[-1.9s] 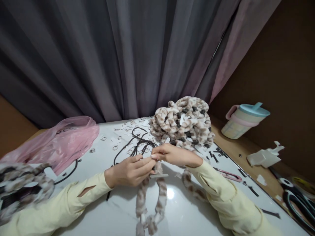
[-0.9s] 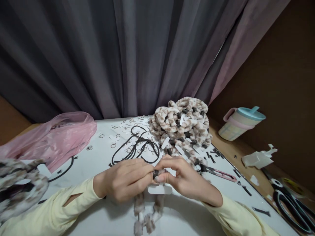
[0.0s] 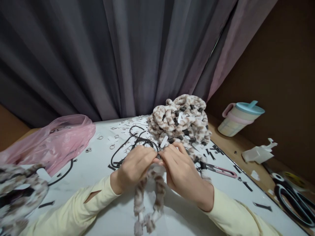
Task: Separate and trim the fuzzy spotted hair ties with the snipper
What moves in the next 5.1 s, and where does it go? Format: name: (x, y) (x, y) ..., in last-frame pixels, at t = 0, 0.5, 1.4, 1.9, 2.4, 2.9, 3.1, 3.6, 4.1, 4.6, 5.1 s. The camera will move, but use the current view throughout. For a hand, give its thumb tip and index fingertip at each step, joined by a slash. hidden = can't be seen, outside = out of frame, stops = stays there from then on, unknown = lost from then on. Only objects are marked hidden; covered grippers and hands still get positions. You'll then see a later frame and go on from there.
fuzzy spotted hair tie with black wrapped joint: (157, 165) (158, 167) (155, 163) (152, 165) (156, 158) (159, 166) (159, 168) (157, 164) (150, 156) (158, 162) (167, 180)
left hand: (156, 160)/(161, 156) (157, 162)/(160, 162) (150, 142)/(147, 152) (151, 143)/(147, 152) (152, 148)/(147, 159) (160, 153)/(146, 164) (161, 156)/(149, 166) (160, 149)/(150, 160) (152, 137)/(144, 146) (158, 162)/(150, 171) (169, 187)/(157, 191)
right hand: (166, 159)/(160, 167) (166, 162)/(162, 173) (161, 154)/(157, 145) (146, 159)/(149, 167) (163, 154)/(164, 164) (161, 148)/(160, 156) (160, 152)/(160, 158) (168, 144)/(163, 138) (150, 164)/(147, 149) (173, 159)/(155, 148) (161, 165)/(154, 172)

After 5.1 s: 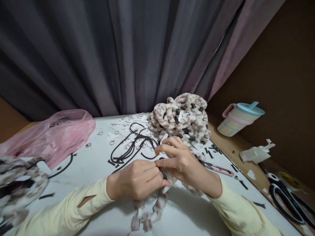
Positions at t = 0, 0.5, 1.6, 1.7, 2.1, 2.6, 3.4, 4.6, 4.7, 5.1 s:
fuzzy spotted hair tie with black wrapped joint: (166, 176) (169, 176) (162, 185) (161, 182) (162, 178) (160, 173) (157, 170) (156, 159) (156, 159) (152, 157)
left hand: (169, 182)/(156, 186) (168, 181)/(164, 182) (166, 186)/(155, 186) (166, 184)/(157, 179) (163, 181)/(158, 178) (161, 176)/(158, 167) (158, 171)/(159, 162) (154, 148)/(154, 156) (155, 147)/(155, 154) (149, 137)/(147, 147)
right hand: (161, 161)/(154, 167) (161, 161)/(159, 172) (162, 182)/(163, 187) (160, 180)/(160, 183) (158, 182)/(165, 189) (157, 168)/(161, 179) (161, 162)/(155, 169) (158, 155)/(155, 150) (159, 154)/(157, 142) (156, 159)/(156, 154)

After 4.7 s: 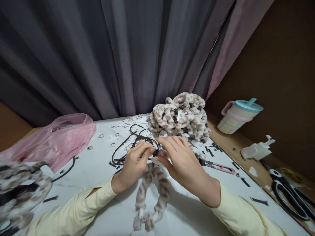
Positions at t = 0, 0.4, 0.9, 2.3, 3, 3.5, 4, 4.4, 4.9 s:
fuzzy spotted hair tie with black wrapped joint: (155, 159) (152, 157) (154, 155) (154, 153) (155, 155) (157, 155) (146, 158) (151, 156) (151, 158)
left hand: (154, 147)/(154, 154) (148, 137)/(146, 147) (150, 140)/(149, 147) (152, 144)/(153, 149) (152, 147)/(155, 149) (155, 149)/(155, 155) (149, 136)/(145, 143) (153, 140)/(150, 144) (148, 145)/(152, 145)
right hand: (157, 153)/(155, 142) (156, 159)/(155, 154) (150, 149)/(152, 160) (160, 149)/(157, 155) (162, 152)/(157, 151) (158, 144)/(155, 144) (152, 156)/(146, 148) (151, 150)/(154, 164) (151, 154)/(157, 163)

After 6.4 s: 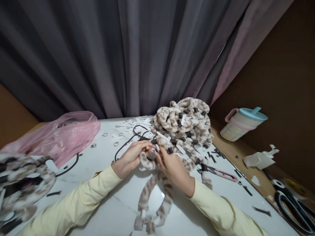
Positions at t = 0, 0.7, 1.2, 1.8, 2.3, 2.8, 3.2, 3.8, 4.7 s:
fuzzy spotted hair tie with black wrapped joint: (153, 153) (156, 155) (158, 155) (159, 161) (159, 167) (156, 156) (153, 155) (156, 167) (154, 170)
left hand: (156, 142)/(152, 145) (154, 146)/(158, 146) (154, 147)/(158, 152) (155, 148)/(158, 149) (154, 155)/(159, 159) (158, 145)/(160, 159) (155, 162)/(152, 172) (153, 168)/(153, 178) (154, 163)/(148, 183)
right hand: (156, 154)/(156, 151) (155, 152)/(155, 162) (170, 156)/(161, 154) (158, 150)/(162, 153) (158, 159)/(159, 164) (166, 155)/(158, 154) (158, 161)/(155, 155) (159, 168)/(160, 174) (158, 167)/(150, 167)

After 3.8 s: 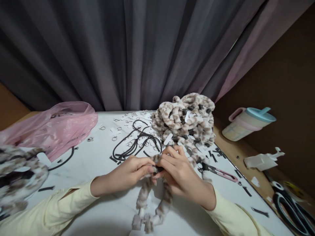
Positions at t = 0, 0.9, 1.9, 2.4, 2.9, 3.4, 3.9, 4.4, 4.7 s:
fuzzy spotted hair tie with black wrapped joint: (157, 167) (156, 170) (155, 172) (152, 174) (153, 156) (153, 164) (153, 163) (156, 170) (156, 172)
left hand: (155, 167)/(154, 177) (156, 163)/(148, 184) (154, 162)/(150, 171) (155, 161)/(150, 171) (148, 160)/(149, 165) (150, 174)/(152, 169) (153, 180)/(160, 174) (150, 168)/(153, 171) (152, 168)/(153, 176)
right hand: (161, 168)/(162, 174) (161, 167)/(152, 167) (161, 164)/(153, 163) (159, 161)/(153, 164) (238, 127)/(231, 119) (162, 169)/(155, 160) (166, 170)/(163, 174) (163, 165)/(157, 166) (161, 164)/(156, 166)

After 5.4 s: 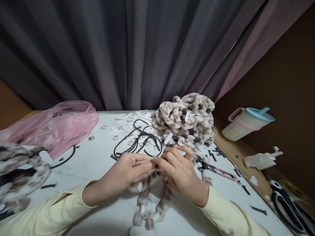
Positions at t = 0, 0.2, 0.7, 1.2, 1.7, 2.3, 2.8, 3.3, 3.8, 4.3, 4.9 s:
fuzzy spotted hair tie with black wrapped joint: (152, 174) (151, 177) (155, 165) (159, 168) (156, 171) (152, 175) (150, 174) (149, 179) (153, 183) (151, 180) (152, 179)
left hand: (157, 161)/(148, 174) (158, 163)/(151, 177) (154, 161)/(152, 172) (153, 165)/(153, 174) (149, 165)/(153, 165) (154, 176)/(156, 173) (149, 180)/(157, 173) (159, 162)/(161, 182) (164, 169)/(167, 180) (165, 168)/(167, 171) (161, 158)/(166, 169)
right hand: (165, 162)/(154, 160) (162, 164)/(156, 164) (165, 162)/(163, 152) (164, 176)/(155, 177) (161, 178)/(160, 184) (167, 165)/(157, 170) (164, 163)/(163, 172) (168, 170)/(163, 177) (164, 175)/(172, 156) (162, 170)/(170, 145) (160, 174)/(163, 148)

